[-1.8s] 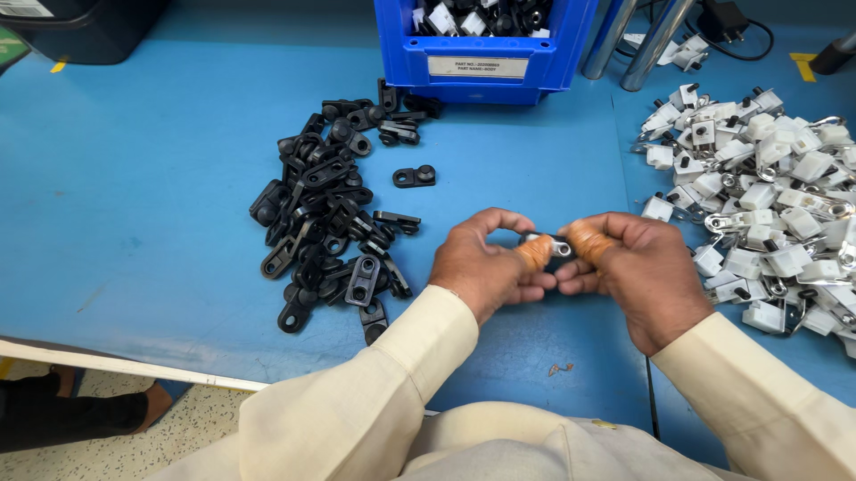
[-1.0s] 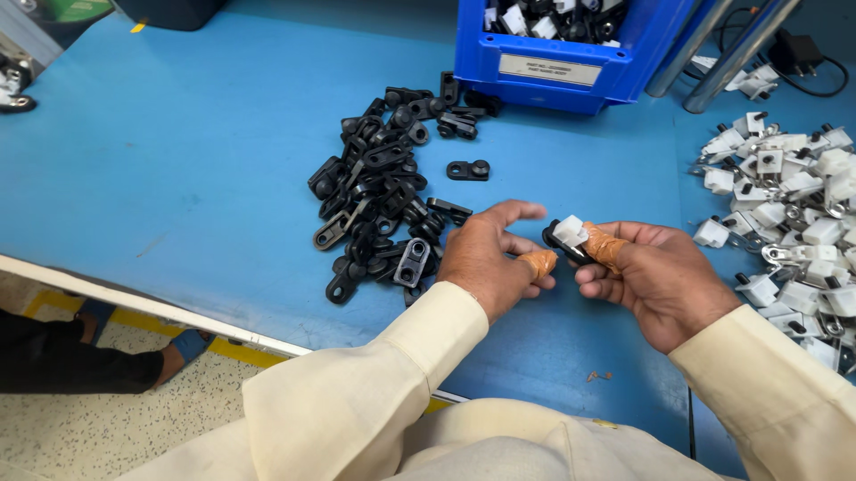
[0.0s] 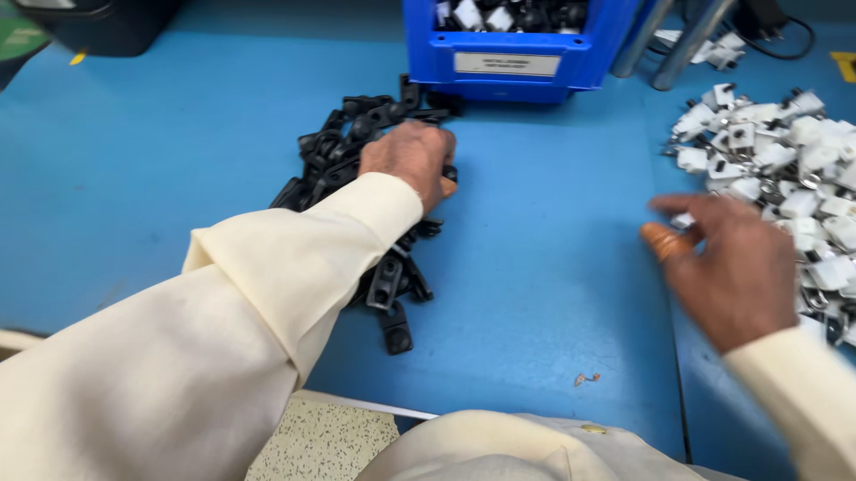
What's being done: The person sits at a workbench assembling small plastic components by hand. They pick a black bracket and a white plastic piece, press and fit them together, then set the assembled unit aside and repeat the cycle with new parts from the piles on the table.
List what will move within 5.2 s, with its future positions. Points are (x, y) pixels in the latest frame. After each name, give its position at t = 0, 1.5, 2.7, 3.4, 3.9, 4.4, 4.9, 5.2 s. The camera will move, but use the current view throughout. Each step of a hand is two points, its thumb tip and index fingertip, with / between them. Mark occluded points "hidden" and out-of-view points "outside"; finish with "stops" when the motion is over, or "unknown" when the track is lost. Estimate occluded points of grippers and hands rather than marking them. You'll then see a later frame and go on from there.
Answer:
black bracket: (448, 174) (574, 262) (544, 260) (546, 258) (548, 256) (547, 249) stops
white plastic switch with metal tab: (682, 220) (590, 229) (564, 253) (558, 258) (559, 243) (560, 239) stops
left hand: (452, 189)/(444, 159) (561, 245)/(544, 247) (529, 261)/(534, 283) (513, 265)/(533, 268) (543, 274)/(532, 269) (553, 256)/(545, 269) (555, 269)/(548, 263) (549, 268)/(539, 267)
right hand: (649, 232)/(662, 206) (586, 246)/(597, 212) (570, 270)/(569, 240) (565, 268)/(552, 239) (554, 257)/(556, 229) (589, 252)/(558, 227) (561, 239)/(561, 230) (561, 240)/(556, 236)

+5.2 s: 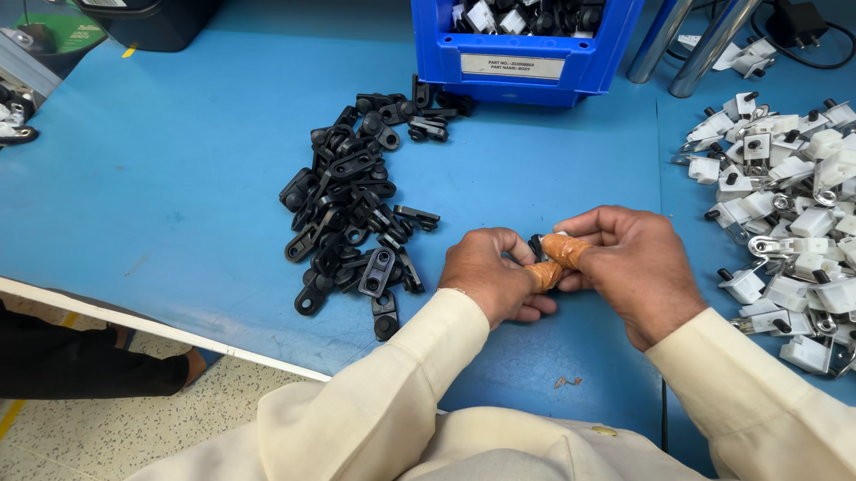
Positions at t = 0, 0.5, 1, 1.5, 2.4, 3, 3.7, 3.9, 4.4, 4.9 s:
black bracket: (539, 250) (538, 263) (528, 277) (532, 268) (533, 281) (540, 288) (535, 272) (536, 276) (530, 273) (527, 256)
white plastic switch with metal tab: (559, 237) (549, 249) (538, 246) (565, 252) (543, 256) (538, 254) (538, 246) (539, 247) (540, 264) (529, 252)
left hand: (545, 271)/(535, 269) (532, 264)/(530, 270) (515, 266)/(510, 260) (516, 270)/(511, 246) (505, 261)/(514, 272) (509, 276)/(505, 261) (512, 271)/(516, 273) (519, 265)/(519, 277) (520, 266)/(515, 277) (541, 273)/(528, 287)
right hand: (560, 244)/(556, 239) (557, 252)/(547, 240) (537, 262)/(536, 231) (575, 262)/(570, 238) (556, 270)/(549, 238) (533, 264)/(536, 241) (552, 261)/(542, 236) (544, 254)/(539, 238) (536, 251)/(543, 248) (550, 250)/(544, 247)

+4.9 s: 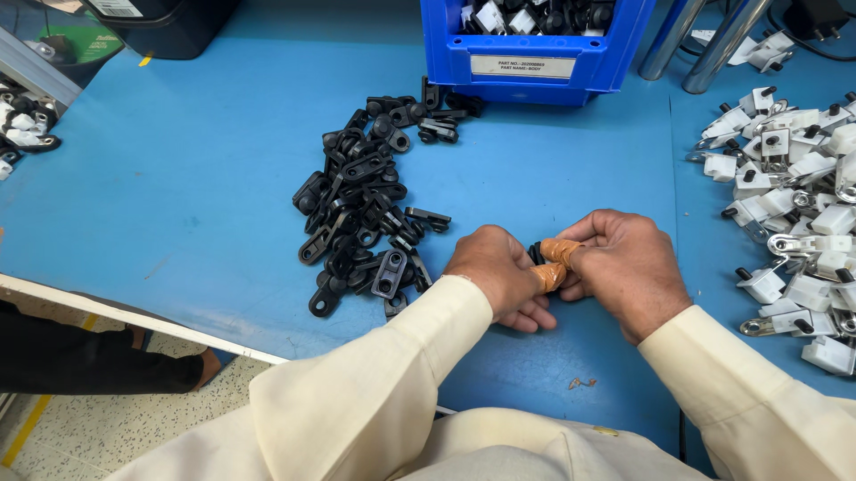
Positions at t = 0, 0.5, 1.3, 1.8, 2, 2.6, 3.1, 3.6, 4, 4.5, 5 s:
black bracket: (539, 257) (525, 246) (554, 252) (559, 261) (564, 258) (569, 249) (583, 255) (585, 249) (583, 244) (572, 259) (573, 255)
white plastic switch with metal tab: (541, 252) (530, 239) (553, 245) (558, 254) (563, 251) (570, 245) (582, 248) (583, 241) (579, 236) (571, 254) (575, 252)
left hand: (553, 273)/(540, 287) (537, 258)/(535, 267) (559, 269)/(558, 276) (564, 281)/(559, 294) (554, 282)/(562, 288) (578, 274)/(580, 282) (584, 269)/(584, 282) (588, 265)/(586, 275) (588, 259)/(589, 268) (582, 277)/(592, 247) (591, 257)/(589, 252)
right hand: (562, 250)/(556, 248) (559, 221)/(560, 228) (581, 223)/(574, 250) (600, 262)/(576, 253) (591, 239)/(581, 261) (596, 250)/(584, 266) (625, 254)/(599, 272) (630, 247)/(608, 267) (630, 269)/(613, 258) (620, 275)/(608, 268) (621, 261)/(607, 270)

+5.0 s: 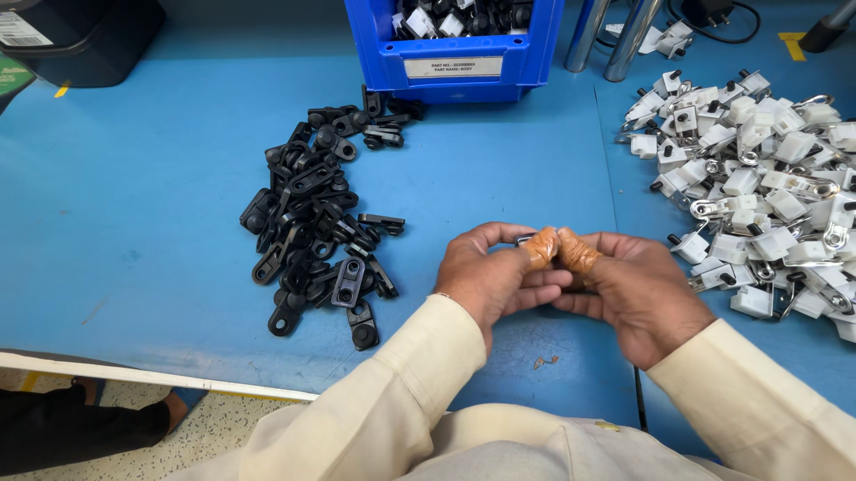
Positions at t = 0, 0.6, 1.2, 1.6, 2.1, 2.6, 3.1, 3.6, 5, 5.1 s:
black bracket: (526, 242) (542, 240) (540, 248) (547, 251) (548, 261) (546, 258) (543, 274) (543, 280) (543, 250) (529, 226)
white plastic switch with metal tab: (527, 239) (538, 247) (544, 245) (544, 239) (541, 247) (544, 241) (539, 252) (540, 258) (541, 234) (533, 216)
left hand: (540, 241)/(539, 237) (539, 265)/(535, 251) (544, 269)/(523, 234) (540, 261)/(545, 222) (543, 261)/(542, 233) (540, 257)/(557, 225) (533, 272)/(544, 244) (539, 275)/(543, 254) (546, 250)/(533, 229) (548, 226)/(522, 218)
right hand: (569, 242)/(558, 253) (572, 242)/(564, 247) (571, 245)/(561, 238) (571, 251)/(560, 254) (573, 260)/(569, 250) (568, 251)/(558, 258) (565, 258)/(555, 270) (562, 256)/(551, 275) (585, 265)/(556, 222) (554, 257)/(550, 216)

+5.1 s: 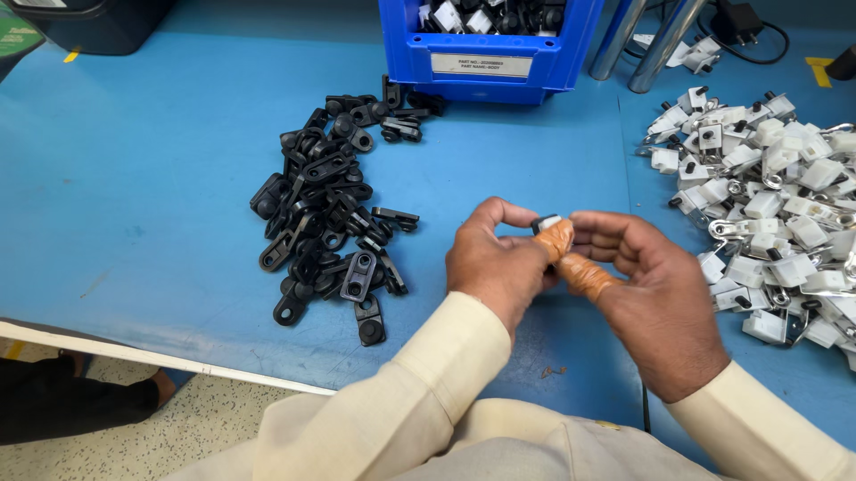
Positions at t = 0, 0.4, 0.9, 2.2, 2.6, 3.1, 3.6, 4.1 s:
black bracket: (544, 232) (542, 236) (517, 218) hidden hidden hidden hidden hidden
white plastic switch with metal tab: (550, 223) (548, 227) (511, 218) hidden hidden hidden hidden hidden
black bracket: hidden hidden hidden hidden (443, 157) (477, 207) (492, 227) (492, 243)
white plastic switch with metal tab: hidden hidden hidden hidden hidden (605, 170) (556, 247) (565, 243)
black bracket: hidden hidden hidden hidden (463, 160) (478, 182) stops
left hand: (565, 234)/(538, 224) (532, 203)/(536, 215) (494, 222)/(490, 211) (396, 140)/(402, 116) (443, 164)/(454, 123) (464, 213)/(464, 197) (481, 242)/(479, 223) (496, 268)/(487, 221)
right hand: (568, 267)/(568, 224) (563, 251)/(553, 219) (551, 234)/(541, 209) (617, 273)/(608, 258) (663, 145)/(662, 129) (631, 160)/(616, 147) (606, 233)/(601, 215) (553, 261)/(565, 227)

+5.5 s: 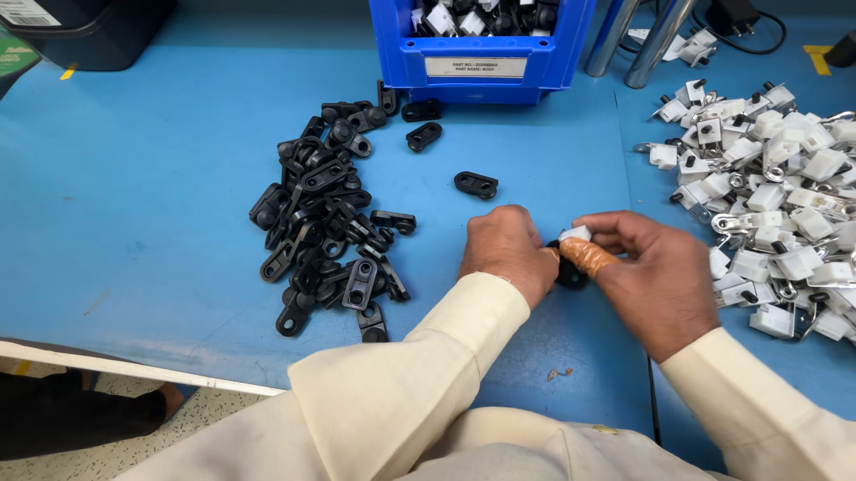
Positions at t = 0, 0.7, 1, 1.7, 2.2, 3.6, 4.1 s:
white plastic switch with metal tab: (575, 237) (570, 249) (566, 250) (556, 252) (552, 256) (559, 239) (548, 244)
left hand: (551, 258)/(533, 250) (522, 266)/(523, 293) (530, 267)/(528, 289) (531, 270)/(522, 293) (536, 260)/(529, 267) (537, 258)/(535, 257) (525, 264)/(508, 263)
right hand: (576, 251)/(579, 224) (570, 269)/(578, 235) (571, 261)/(572, 233) (562, 263)/(558, 237) (562, 266)/(551, 244) (570, 248)/(555, 230) (553, 258)/(554, 234)

